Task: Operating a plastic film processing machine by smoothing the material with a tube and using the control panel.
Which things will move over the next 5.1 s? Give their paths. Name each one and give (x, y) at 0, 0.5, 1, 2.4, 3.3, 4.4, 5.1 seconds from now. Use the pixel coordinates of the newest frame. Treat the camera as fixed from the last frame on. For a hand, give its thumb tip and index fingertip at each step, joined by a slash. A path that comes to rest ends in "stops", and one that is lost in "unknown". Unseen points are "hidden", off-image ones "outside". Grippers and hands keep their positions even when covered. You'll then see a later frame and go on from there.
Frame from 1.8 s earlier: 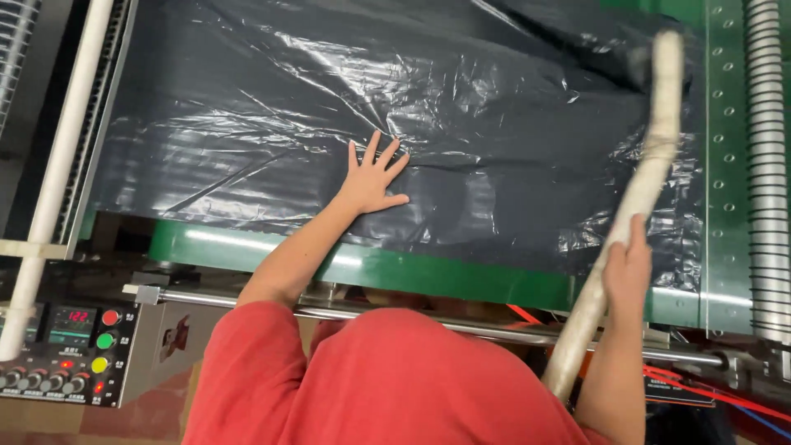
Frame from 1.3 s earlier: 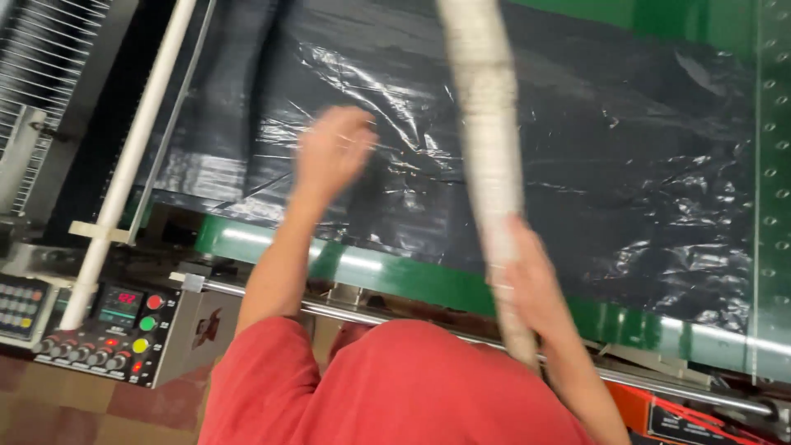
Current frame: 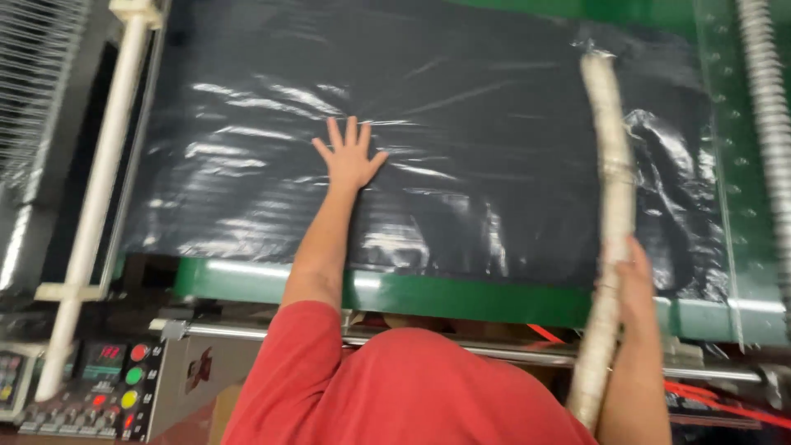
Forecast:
long white wrapped tube: (615, 229) (250, 182) (637, 242) (406, 231) (608, 254) (638, 261) (555, 176)
black plastic sheet: (420, 148) (465, 175) hidden hidden hidden hidden hidden
black plastic sheet: hidden (258, 135) (424, 145) (532, 173) hidden hidden hidden
black plastic sheet: hidden hidden hidden (293, 120) (420, 150) hidden hidden
black plastic sheet: hidden hidden hidden hidden hidden (436, 159) (431, 182)
left hand: (384, 154)/(367, 126) (138, 136)/(144, 122) (356, 143)/(334, 120) (243, 137)/(235, 126) (417, 176)/(399, 146) (359, 160)/(337, 133) (370, 226)/(364, 193)
right hand: (616, 268)/(626, 236) (361, 275)/(332, 241) (637, 262)/(646, 235) (417, 265)/(409, 234) (611, 272)/(618, 239) (639, 276)/(653, 244) (557, 241)/(563, 199)

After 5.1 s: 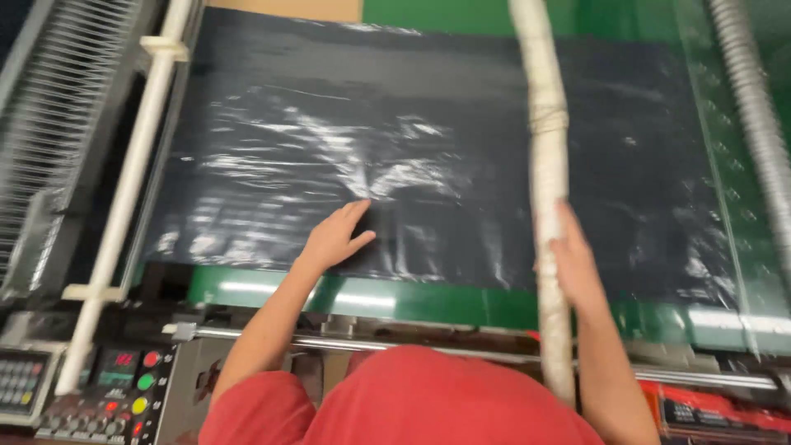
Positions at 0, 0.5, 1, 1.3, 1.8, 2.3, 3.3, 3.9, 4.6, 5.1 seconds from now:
long white wrapped tube: (549, 179) (264, 229) (362, 204) (362, 241) (366, 222) (280, 236) (633, 244) (514, 231) (348, 212) (230, 250)
black plastic sheet: hidden hidden hidden hidden hidden hidden (389, 155) (432, 165) stops
left hand: (375, 233)/(370, 203) (185, 199)/(188, 189) (165, 185)/(99, 166) outside (231, 206)/(232, 198) (235, 210)/(218, 201) (439, 206)/(422, 171) unknown
right hand: (554, 242)/(559, 201) (340, 286)/(308, 255) (424, 282)/(406, 246) (430, 317)/(418, 281) (430, 295)/(408, 263) (366, 306)/(341, 278) (645, 298)/(652, 263) unknown

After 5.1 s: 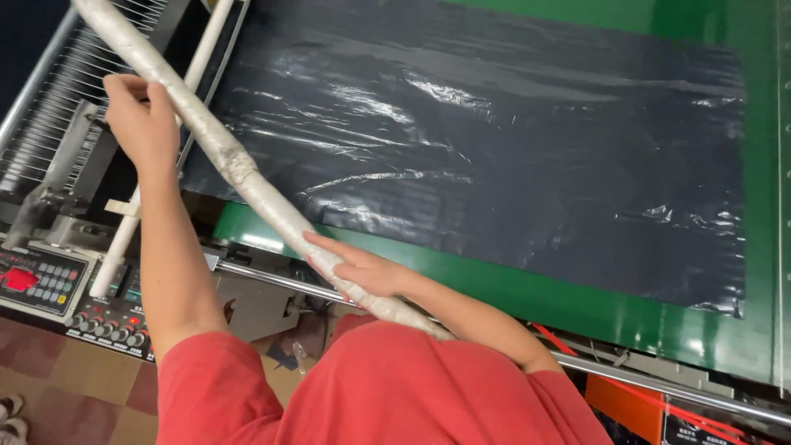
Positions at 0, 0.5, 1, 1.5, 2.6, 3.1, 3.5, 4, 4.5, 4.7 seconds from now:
long white wrapped tube: (253, 188) (541, 190) (706, 265) (395, 177) (694, 261) (466, 167) (286, 188) (660, 242) (634, 174) (451, 160)
black plastic sheet: hidden (410, 129) (458, 141) (488, 152) hidden hidden hidden hidden hidden hidden
black plastic sheet: hidden hidden hidden hidden (497, 128) (513, 136) (513, 136) hidden hidden hidden
black plastic sheet: hidden hidden hidden hidden hidden hidden (281, 97) (461, 142) (475, 145) (475, 145)
left hand: (153, 88)/(149, 90) (359, 112)/(349, 93) (436, 139)/(421, 115) (314, 118)/(305, 100) (412, 120)/(393, 98) (341, 103)/(333, 80) (223, 123)/(206, 103) (397, 126)/(380, 102) (407, 127)/(400, 103) (327, 113)/(322, 89)
right hand: (337, 270)/(308, 237) (537, 237)/(542, 206) (702, 270)/(720, 243) (453, 257)/(439, 224) (685, 282)/(701, 254) (491, 245)/(489, 210) (361, 267)/(337, 234) (650, 267)/(664, 241) (618, 237)/(634, 199) (474, 241)/(472, 202)

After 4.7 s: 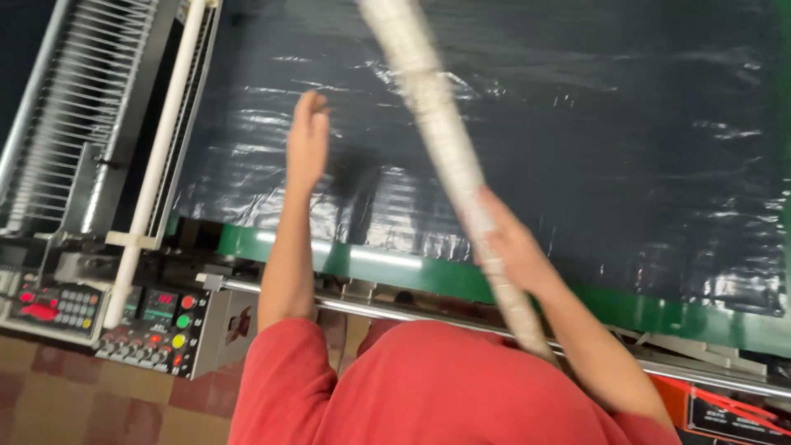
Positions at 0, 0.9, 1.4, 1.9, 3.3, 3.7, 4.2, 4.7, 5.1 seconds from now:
long white wrapped tube: (455, 155) (617, 247) (705, 229) (349, 158) (668, 199) (360, 166) (512, 227) (702, 245) (585, 169)
black plastic sheet: hidden (420, 123) (487, 122) (477, 127) hidden hidden hidden hidden hidden
black plastic sheet: hidden hidden hidden hidden hidden hidden (408, 100) (522, 138) (562, 157)
left hand: (321, 116)/(314, 92) (379, 113)/(362, 92) (439, 120)/(420, 96) (251, 99)/(242, 79) (424, 124)/(404, 96) (272, 125)/(258, 92) (336, 124)/(324, 101) (443, 141)/(426, 111) (424, 122)/(413, 90)
right hand: (486, 237)/(480, 196) (614, 245)/(620, 229) (701, 262)/(718, 229) (423, 250)/(411, 214) (641, 238)/(666, 205) (418, 243)/(398, 202) (510, 224)/(509, 205) (677, 304)/(703, 268) (585, 254)/(593, 212)

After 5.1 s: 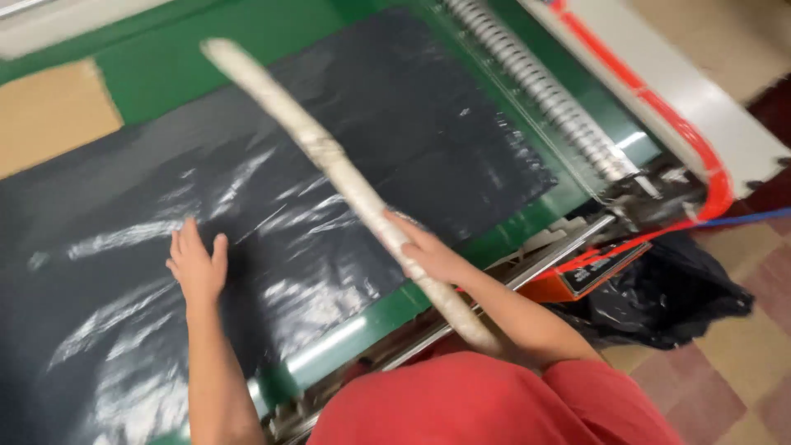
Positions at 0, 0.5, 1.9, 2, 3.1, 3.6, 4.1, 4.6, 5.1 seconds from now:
long white wrapped tube: (356, 192) (135, 382) (221, 271) (137, 354) (463, 173) (99, 404) (325, 221) (461, 172) (208, 260)
black plastic sheet: hidden hidden hidden hidden hidden hidden (207, 250) (245, 221) (235, 263)
left hand: (220, 237)/(190, 220) (21, 405)/outside (90, 328)/(59, 307) (27, 387)/outside (254, 257)/(228, 242) outside (138, 283)/(108, 283) (307, 286)/(276, 254) (246, 352)/(223, 324)
right hand: (406, 248)/(387, 216) (261, 379)/(222, 368) (310, 308)/(282, 286) (265, 362)/(224, 348) (482, 208)/(472, 180) (255, 395)/(212, 381) (364, 255)/(348, 231) (482, 203)/(472, 176) (311, 299)/(272, 272)

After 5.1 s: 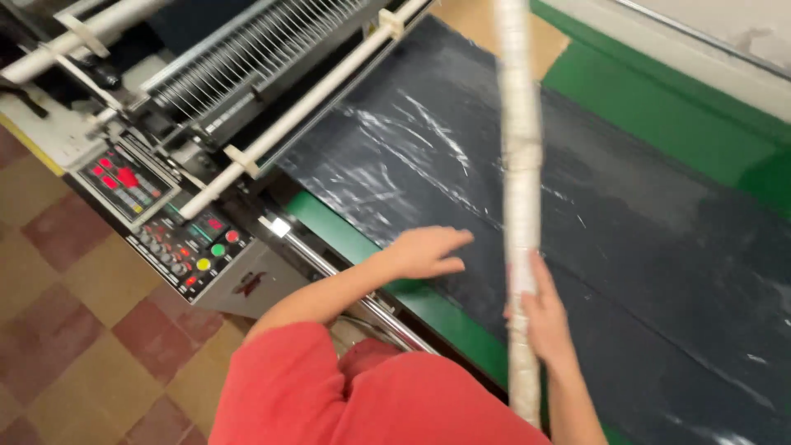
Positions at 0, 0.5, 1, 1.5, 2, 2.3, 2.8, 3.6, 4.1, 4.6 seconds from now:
long white wrapped tube: (523, 204) (375, 197) (594, 244) (625, 274) (555, 238) (461, 185) (429, 186) (727, 394) (710, 357) (555, 221)
black plastic sheet: hidden hidden hidden hidden hidden hidden (495, 146) (539, 201) (524, 209) (541, 222)
left hand: (460, 263)/(469, 236) (368, 149)/(366, 140) (469, 194)/(475, 179) (469, 195)/(465, 154) (332, 88)/(423, 99) (288, 178)/(437, 238) (349, 136)/(446, 143) (532, 353)/(554, 321) (534, 371)/(547, 345) (458, 157)/(472, 142)
right hand: (526, 297)/(533, 255) (417, 278)/(406, 242) (568, 330)/(581, 294) (593, 361)/(610, 327) (535, 314)/(550, 282) (462, 273)/(466, 241) (437, 260)/(437, 226) (710, 439)/(731, 405) (702, 405)/(712, 374) (550, 303)/(563, 269)

